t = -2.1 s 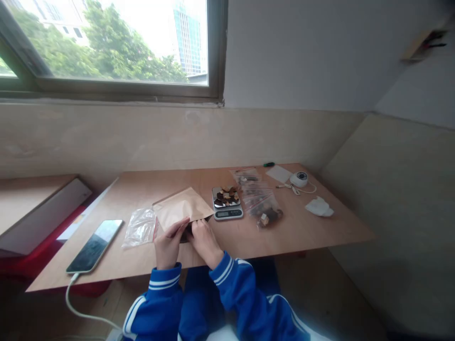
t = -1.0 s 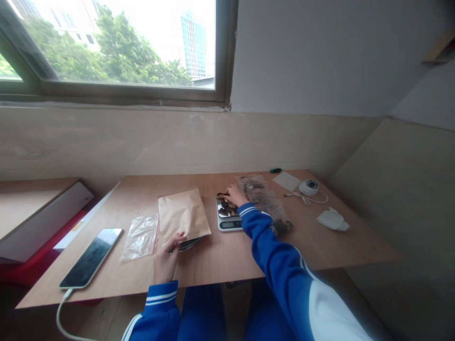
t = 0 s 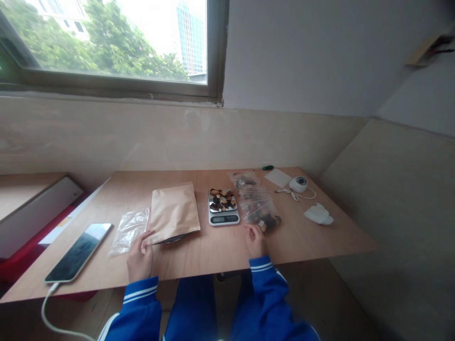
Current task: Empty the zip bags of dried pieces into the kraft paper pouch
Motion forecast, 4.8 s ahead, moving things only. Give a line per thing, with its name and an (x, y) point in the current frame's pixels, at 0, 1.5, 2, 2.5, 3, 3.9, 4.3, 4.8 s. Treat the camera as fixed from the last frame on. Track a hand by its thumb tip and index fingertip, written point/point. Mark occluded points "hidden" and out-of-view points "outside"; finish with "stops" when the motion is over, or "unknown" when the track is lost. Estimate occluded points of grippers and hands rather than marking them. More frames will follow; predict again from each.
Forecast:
kraft paper pouch: (174, 213) (177, 197) stops
clear zip bag: (130, 232) (156, 223) (183, 220) (197, 239) (196, 238) (190, 229) (190, 230) (192, 232)
left hand: (149, 244)/(153, 232) (150, 244)/(147, 245) (187, 245)/(188, 237) (196, 248)/(196, 238) (193, 248)/(195, 240) (183, 235)/(183, 237) stops
right hand: (249, 229)/(243, 228) (180, 224)/(179, 213) (187, 229)/(187, 231) (195, 244)/(195, 247) (196, 242)/(199, 244) (229, 213)/(228, 203) (226, 206)/(223, 200) (227, 200)/(224, 196)

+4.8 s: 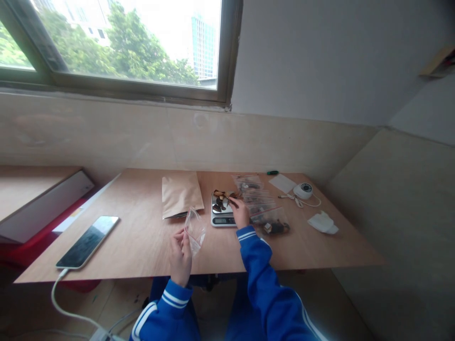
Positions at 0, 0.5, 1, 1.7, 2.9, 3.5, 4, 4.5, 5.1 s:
clear zip bag: (194, 230) (196, 230) (191, 232) (191, 234) (185, 234) (191, 230) (189, 232) (194, 231) (200, 241)
handful of dried pieces: (232, 202) (207, 225) (187, 233) (189, 236) hidden hidden hidden hidden hidden
handful of dark dried pieces: (218, 206) (218, 206) (218, 206) (225, 205) (185, 237) (191, 232) hidden hidden hidden
handful of dried slices: (220, 194) (220, 194) (220, 194) (220, 194) (218, 196) (202, 207) (191, 230) (195, 228) hidden
dark dried piece: hidden hidden hidden hidden hidden (233, 197) (230, 197) (219, 205) hidden
left hand: (186, 236)/(186, 237) (192, 235)/(193, 235) (182, 236)/(182, 238) (182, 238)/(183, 238) (175, 239)/(175, 243) (182, 233)/(182, 233) (177, 235)/(177, 238) (181, 236)/(182, 237) (187, 235)/(187, 237)
right hand: (230, 202)/(228, 197) (203, 227)/(198, 224) (215, 209)/(218, 196) (223, 206)/(221, 198) (223, 196)/(217, 193) (206, 210)/(202, 204) (225, 195)/(223, 189) (219, 199)/(216, 195) (210, 223)/(206, 213)

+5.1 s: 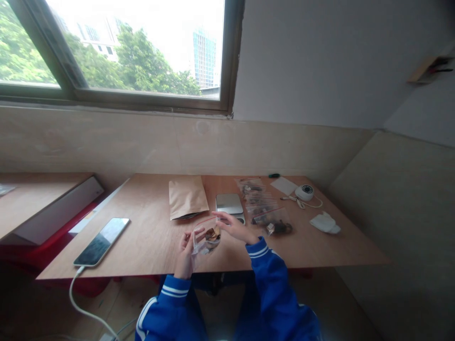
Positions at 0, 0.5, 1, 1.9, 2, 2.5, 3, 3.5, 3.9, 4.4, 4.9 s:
clear zip bag: (208, 239) (220, 231) (221, 233) (219, 240) stops
left hand: (195, 232)/(195, 235) (196, 232)/(210, 230) (206, 230)/(210, 227) (201, 227)/(205, 230) (202, 227)/(206, 231) (203, 227)/(203, 230) stops
right hand: (216, 221)/(212, 213) (234, 211)/(233, 214) (231, 218)/(230, 222) (236, 225)/(232, 226) (237, 224)/(232, 224) (238, 224)/(236, 222) (240, 224)/(237, 223) (240, 224)/(238, 224) (238, 224)/(236, 221) (237, 225)/(234, 223) (234, 225)/(233, 225)

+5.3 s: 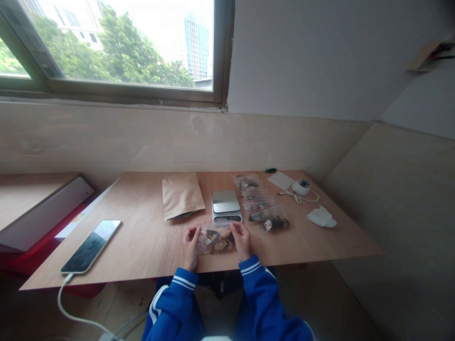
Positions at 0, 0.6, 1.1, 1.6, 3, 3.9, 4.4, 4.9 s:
right hand: (231, 224)/(231, 224) (232, 225)/(232, 225) (229, 226)/(227, 225) (229, 226)/(228, 225) (226, 227)/(225, 226) (227, 228)/(227, 228) (225, 229)/(223, 229) (224, 230)/(223, 229)

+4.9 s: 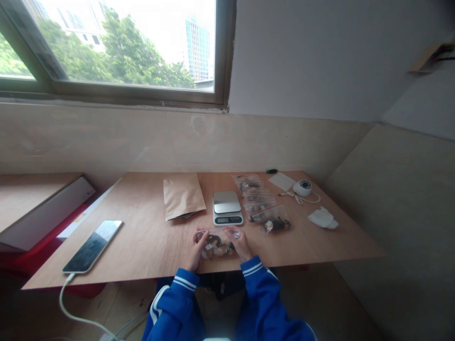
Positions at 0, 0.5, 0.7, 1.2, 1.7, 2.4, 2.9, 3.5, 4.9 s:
clear zip bag: (218, 244) (218, 245) (218, 245) (218, 246) (217, 247) (218, 246) (216, 245) (253, 243) (263, 225)
left hand: (208, 232)/(207, 231) (211, 234)/(211, 234) (211, 234)/(211, 234) (215, 234)/(215, 235) (215, 234)/(215, 235) (211, 232)/(213, 233) (201, 227)/(207, 237) (195, 228)/(207, 235) (204, 230)/(213, 239)
right hand: (225, 230)/(224, 229) (223, 233)/(221, 232) (224, 232)/(221, 232) (221, 234)/(220, 233) (219, 234)/(218, 231) (224, 229)/(220, 230) (233, 226)/(224, 232) (269, 224)/(260, 232) (259, 222)/(264, 213)

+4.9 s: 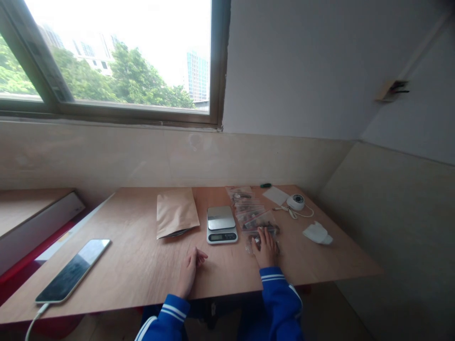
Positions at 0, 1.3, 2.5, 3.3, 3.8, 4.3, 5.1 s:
clear zip bag: (259, 242) (261, 240) (261, 240) (261, 240) (261, 241) (262, 239) (194, 267)
left hand: (197, 248)/(206, 259) (178, 237)/(172, 224) (166, 189)/(164, 190) (176, 237)/(179, 235) (204, 263)/(206, 263) (202, 260)/(204, 261) (192, 257)/(193, 262)
right hand: (254, 239)/(259, 229) (255, 239)/(259, 229) (256, 239)/(259, 230) (258, 238)/(262, 233) (258, 239)/(259, 239) (261, 238)/(261, 239) (200, 268)/(192, 271)

